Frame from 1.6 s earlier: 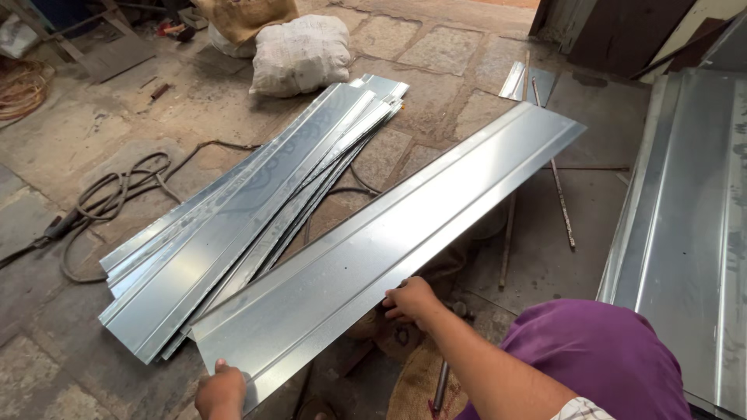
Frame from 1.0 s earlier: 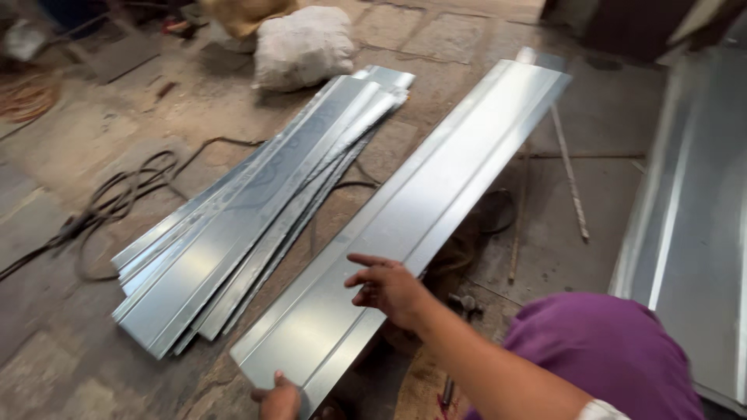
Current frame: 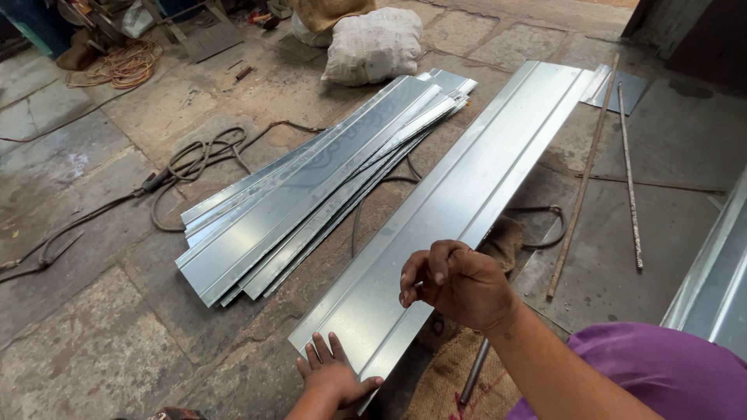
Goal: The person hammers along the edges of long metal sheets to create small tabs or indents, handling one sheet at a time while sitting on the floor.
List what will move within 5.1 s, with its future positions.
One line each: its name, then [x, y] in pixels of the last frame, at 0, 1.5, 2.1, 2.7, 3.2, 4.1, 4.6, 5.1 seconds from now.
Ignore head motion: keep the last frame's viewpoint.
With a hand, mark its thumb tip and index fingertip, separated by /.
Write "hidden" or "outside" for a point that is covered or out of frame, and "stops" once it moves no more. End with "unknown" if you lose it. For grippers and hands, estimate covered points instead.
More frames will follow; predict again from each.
long ribbed galvanized metal sheet: [459, 207] [452, 193] [477, 168] [447, 149] [450, 164] [467, 148] [458, 153] [455, 148]
ball-peen hammer: [482, 352] [482, 352] [482, 352] [482, 352] [482, 352] [482, 352] [478, 303] [497, 295]
left hand: [381, 379]/[328, 335] [385, 361]/[394, 327] [450, 281]/[456, 255] [442, 264]/[440, 244] [416, 251]/[405, 236] [445, 243]/[438, 223] [449, 234]/[442, 218] [442, 234]/[434, 217]
right hand: [445, 259]/[443, 279] [488, 249]/[487, 256] [495, 285]/[495, 289] [470, 265]/[487, 274] [474, 298]/[483, 298] [482, 345]/[490, 347] [491, 354]/[500, 356] [514, 333]/[510, 342]

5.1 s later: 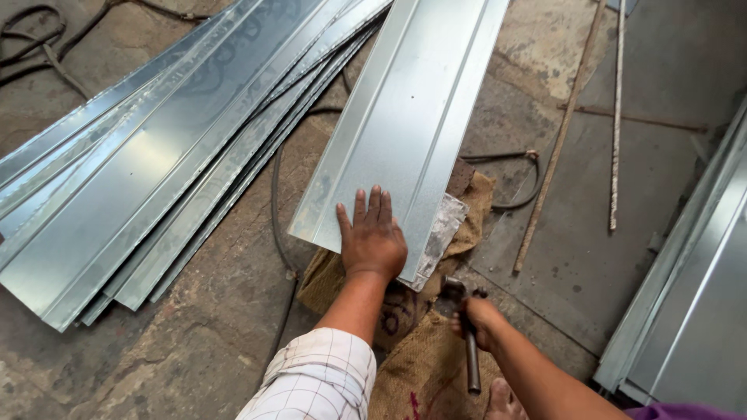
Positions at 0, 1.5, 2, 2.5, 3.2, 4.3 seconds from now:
long ribbed galvanized metal sheet: [418, 84] [413, 77] [414, 71] [412, 76] [410, 74] [414, 67]
ball-peen hammer: [469, 327] [489, 309] [455, 320] [464, 303] [631, 414] outside
left hand: [395, 220]/[383, 190] [390, 225]/[378, 192] [393, 224]/[382, 189] [392, 227]/[383, 193] [390, 228]/[381, 193] [392, 236]/[383, 200]
right hand: [463, 301]/[459, 309] [518, 323]/[527, 289] [502, 334]/[511, 287] [505, 310]/[509, 282] [613, 359]/[572, 326] [561, 340]/[533, 318]

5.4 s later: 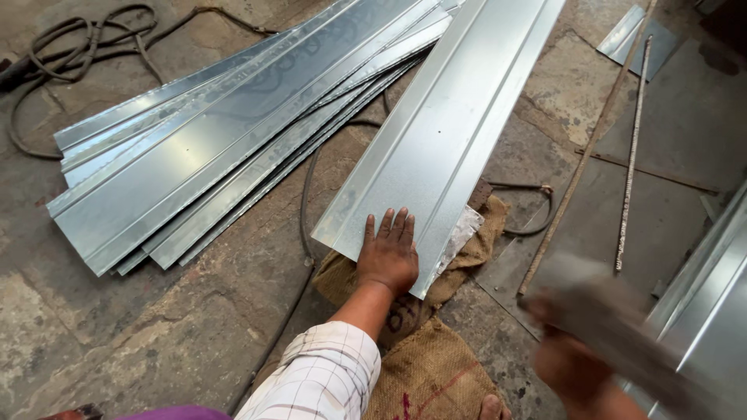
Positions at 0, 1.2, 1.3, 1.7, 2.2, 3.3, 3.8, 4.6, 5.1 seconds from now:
long ribbed galvanized metal sheet: [449, 110] [451, 114] [451, 109] [448, 117] [442, 124] [454, 120] [443, 121] [440, 117] [446, 113]
ball-peen hammer: [607, 327] [472, 258] [479, 237] [474, 245] [496, 239] [513, 220] [648, 255] [486, 227] [482, 238]
left hand: [412, 245]/[409, 214] [404, 256]/[401, 225] [403, 256]/[400, 225] [400, 261]/[397, 230] [396, 265]/[393, 233] [404, 260]/[401, 227] [402, 248]/[395, 217] [406, 242]/[398, 209] [414, 236]/[405, 205]
right hand: [549, 313]/[518, 292] [482, 271]/[481, 261] [489, 260]/[486, 251] [478, 265]/[478, 265] [500, 263]/[496, 250] [524, 250]/[515, 238] [583, 271]/[555, 246] [494, 253]/[492, 267] [493, 256]/[492, 268]

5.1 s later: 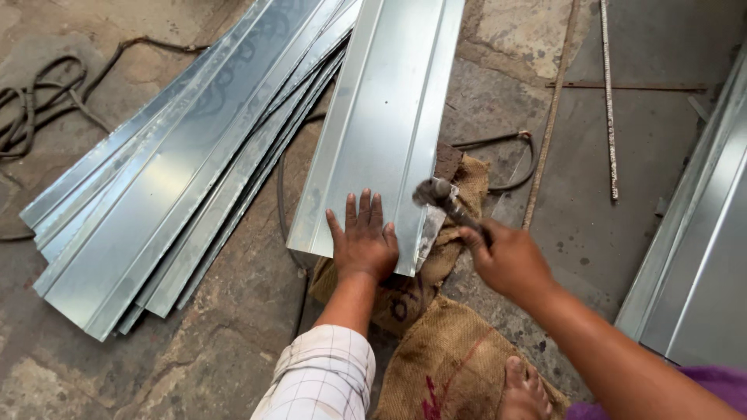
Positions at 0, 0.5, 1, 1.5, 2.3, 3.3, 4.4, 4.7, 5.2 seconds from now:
ball-peen hammer: [455, 212] [454, 228] [449, 240] [456, 254] [476, 249] [458, 202] [447, 203] [650, 220] [641, 192]
left hand: [390, 224]/[375, 193] [395, 221]/[381, 190] [388, 224]/[374, 195] [385, 225]/[372, 195] [386, 226]/[374, 196] [387, 225]/[373, 194] [382, 241]/[370, 209] [384, 243]/[372, 210] [383, 247]/[372, 214]
right hand: [468, 229]/[474, 240] [470, 244]/[474, 253] [468, 259]/[470, 255] [464, 270]/[461, 255] [480, 282]/[485, 290] [466, 228]/[474, 245] [460, 223]/[469, 241] [574, 230]/[539, 223] [562, 218]/[528, 204]

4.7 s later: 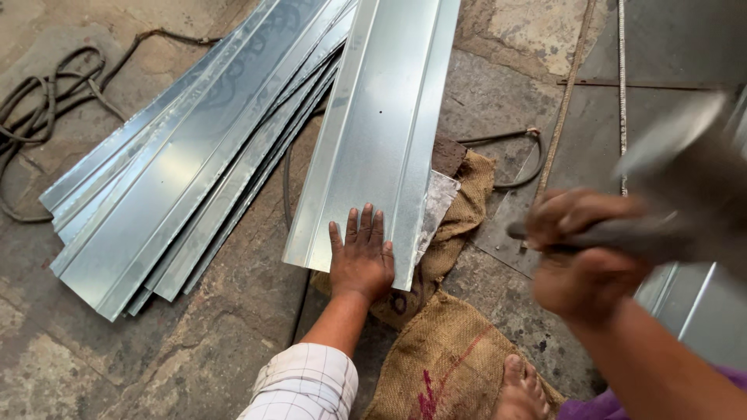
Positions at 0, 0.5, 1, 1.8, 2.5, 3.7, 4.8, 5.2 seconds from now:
long ribbed galvanized metal sheet: [388, 94] [385, 98] [384, 94] [388, 93] [384, 89] [388, 160] [386, 147] [385, 147]
ball-peen hammer: [654, 228] [644, 197] [629, 127] [453, 192] [445, 177] [664, 281] outside [469, 199]
left hand: [388, 243]/[377, 210] [387, 248]/[377, 214] [385, 248]/[376, 214] [388, 248]/[380, 213] [403, 258]/[381, 213] [357, 349]/[343, 303] [365, 315]/[374, 275] [364, 318]/[373, 277]
right hand: [571, 238]/[537, 229] [558, 225]/[527, 208] [580, 200]/[548, 205] [464, 198]/[464, 206] [462, 194]/[469, 216] [608, 271]/[614, 292] [517, 358]/[520, 338] [479, 269]/[480, 246]

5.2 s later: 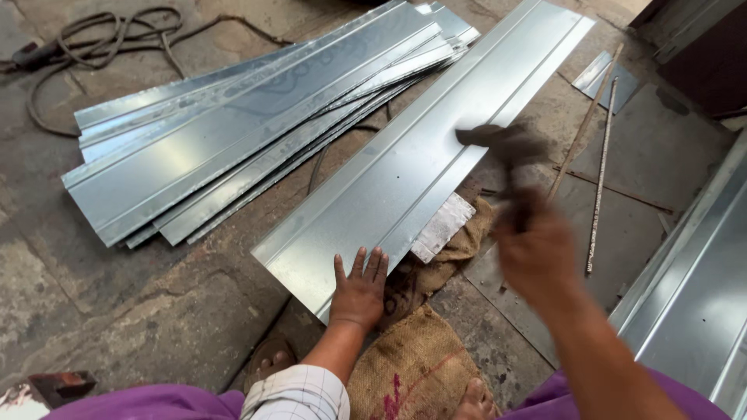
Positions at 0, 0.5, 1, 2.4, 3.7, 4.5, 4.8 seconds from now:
ball-peen hammer: [511, 175] [460, 208] [464, 216] [667, 260] [453, 226] [632, 119] [461, 215]
left hand: [367, 286]/[384, 254] [370, 282]/[385, 252] [370, 282]/[384, 252] [363, 294]/[383, 261] [351, 298]/[373, 264] stops
right hand: [505, 227]/[507, 214] [469, 241]/[471, 228] [467, 247]/[468, 229] [601, 218]/[594, 222] [463, 254]/[466, 228] [567, 171]/[567, 172] [472, 237]/[474, 211]

